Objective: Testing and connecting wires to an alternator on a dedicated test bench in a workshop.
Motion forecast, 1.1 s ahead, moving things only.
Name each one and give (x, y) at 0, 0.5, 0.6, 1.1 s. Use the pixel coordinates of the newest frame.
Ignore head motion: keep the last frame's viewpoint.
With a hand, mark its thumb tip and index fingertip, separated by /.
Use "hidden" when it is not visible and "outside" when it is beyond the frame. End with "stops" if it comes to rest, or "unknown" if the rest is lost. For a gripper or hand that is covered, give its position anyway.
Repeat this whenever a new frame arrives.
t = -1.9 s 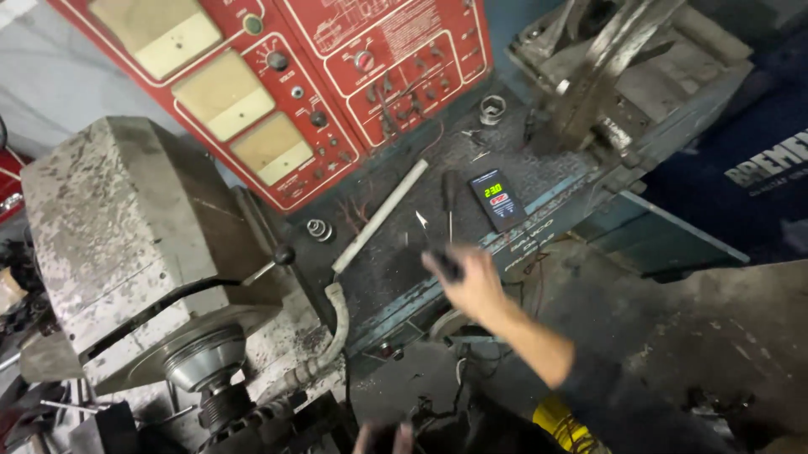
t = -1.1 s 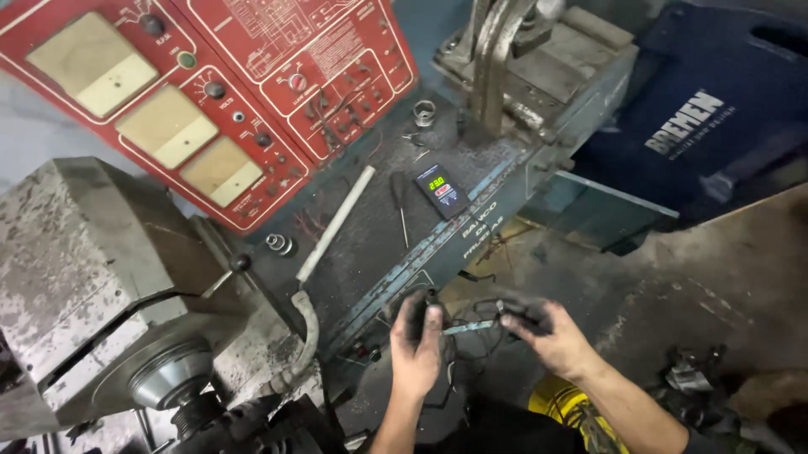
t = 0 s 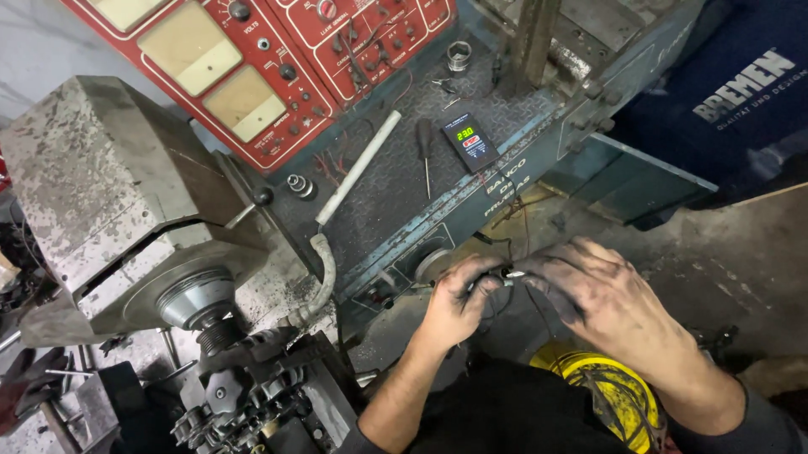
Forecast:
small black electrical connector: (496, 272) (497, 276) (494, 281) (489, 299)
left hand: (498, 281)/(500, 264) (500, 286)/(502, 269) (500, 292)/(502, 277) (493, 303)/(496, 288)
right hand: (546, 298)/(526, 265) (552, 300)/(519, 264) (550, 305)/(519, 274) (538, 314)/(535, 295)

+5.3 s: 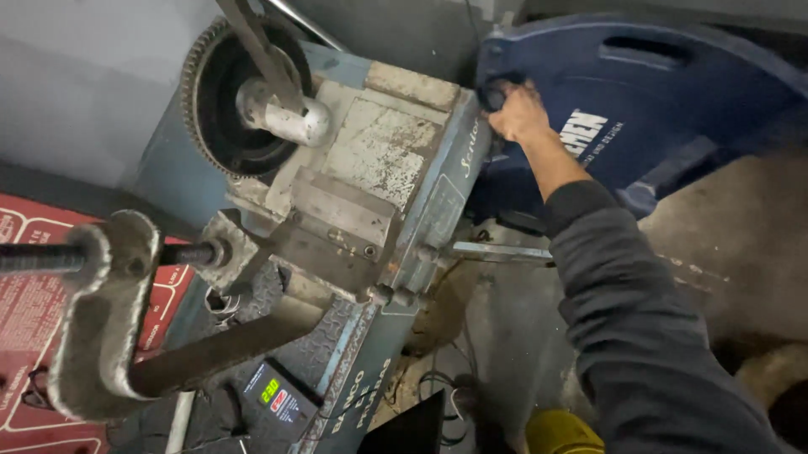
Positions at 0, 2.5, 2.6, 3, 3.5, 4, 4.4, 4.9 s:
right hand: (478, 118)/(491, 85) (465, 299)/(467, 281) (422, 350)/(424, 325) (284, 367)/(295, 341) (273, 312)/(297, 290) (285, 261)/(298, 254) outside outside

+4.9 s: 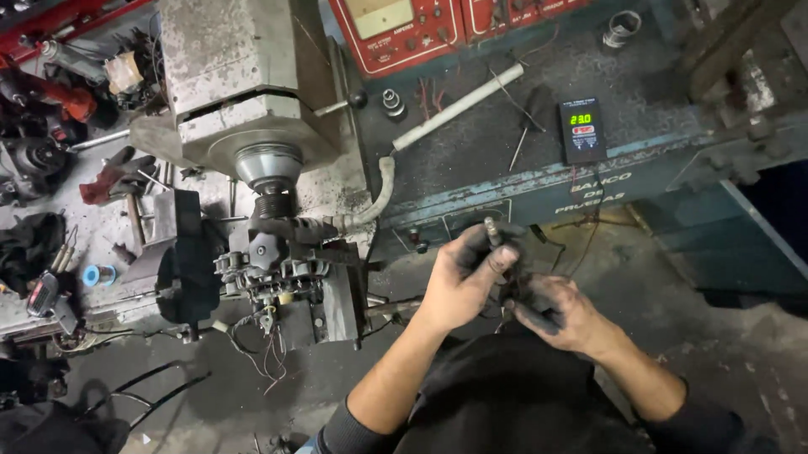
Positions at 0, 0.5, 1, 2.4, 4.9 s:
small black electrical connector: (494, 237) (496, 269) (511, 285) (454, 358) outside
short reddish wire lead: (508, 306) (573, 266) (529, 271) hidden hidden
left hand: (512, 253)/(520, 235) (519, 295)/(512, 267) (522, 304)/(512, 272) (475, 364)/(472, 340) (259, 441)/(256, 447)
right hand: (516, 311)/(519, 294) (564, 282)/(566, 256) (529, 284)/(536, 262) (648, 115)/(614, 121) (236, 436)/(245, 428)

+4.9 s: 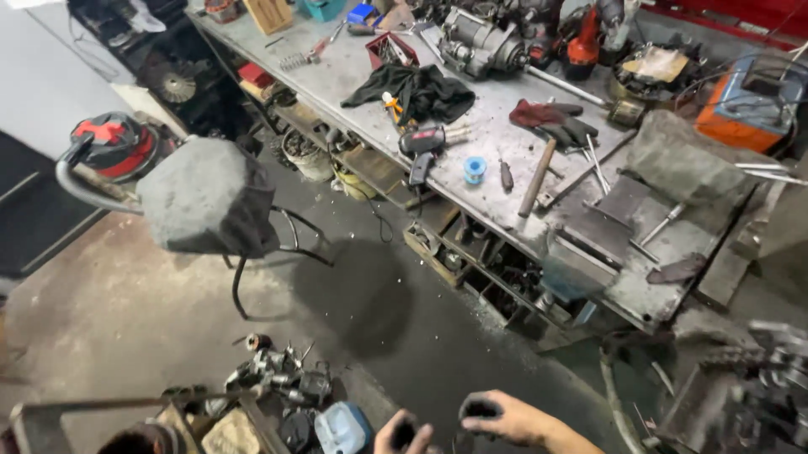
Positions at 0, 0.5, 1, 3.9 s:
small black electrical connector: (403, 435) hidden hidden (227, 242)
right hand: (466, 426)/(467, 422) (365, 290)/(369, 295) (283, 218)/(287, 224) (237, 160)/(240, 164)

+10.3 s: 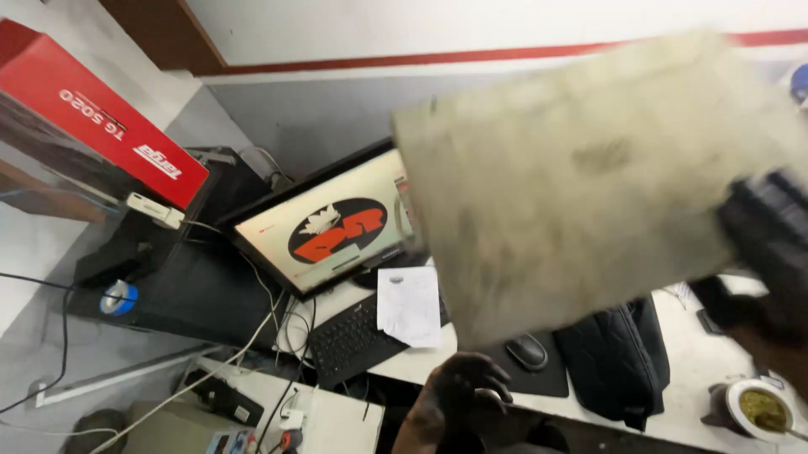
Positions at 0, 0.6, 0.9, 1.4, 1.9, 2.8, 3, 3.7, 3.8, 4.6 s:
translucent plastic organizer box: hidden (465, 375) (466, 392) (469, 375) (470, 373) (468, 374) (468, 375) (461, 369) stops
left hand: (470, 387)/(496, 366) (420, 437)/(429, 408) (424, 443)/(432, 426) (435, 417)/(442, 427) (442, 418)/(451, 426) (437, 415)/(444, 430) (433, 420)/(442, 432) (399, 423)/(440, 433) (395, 425)/(436, 435) (391, 414)/(404, 420)

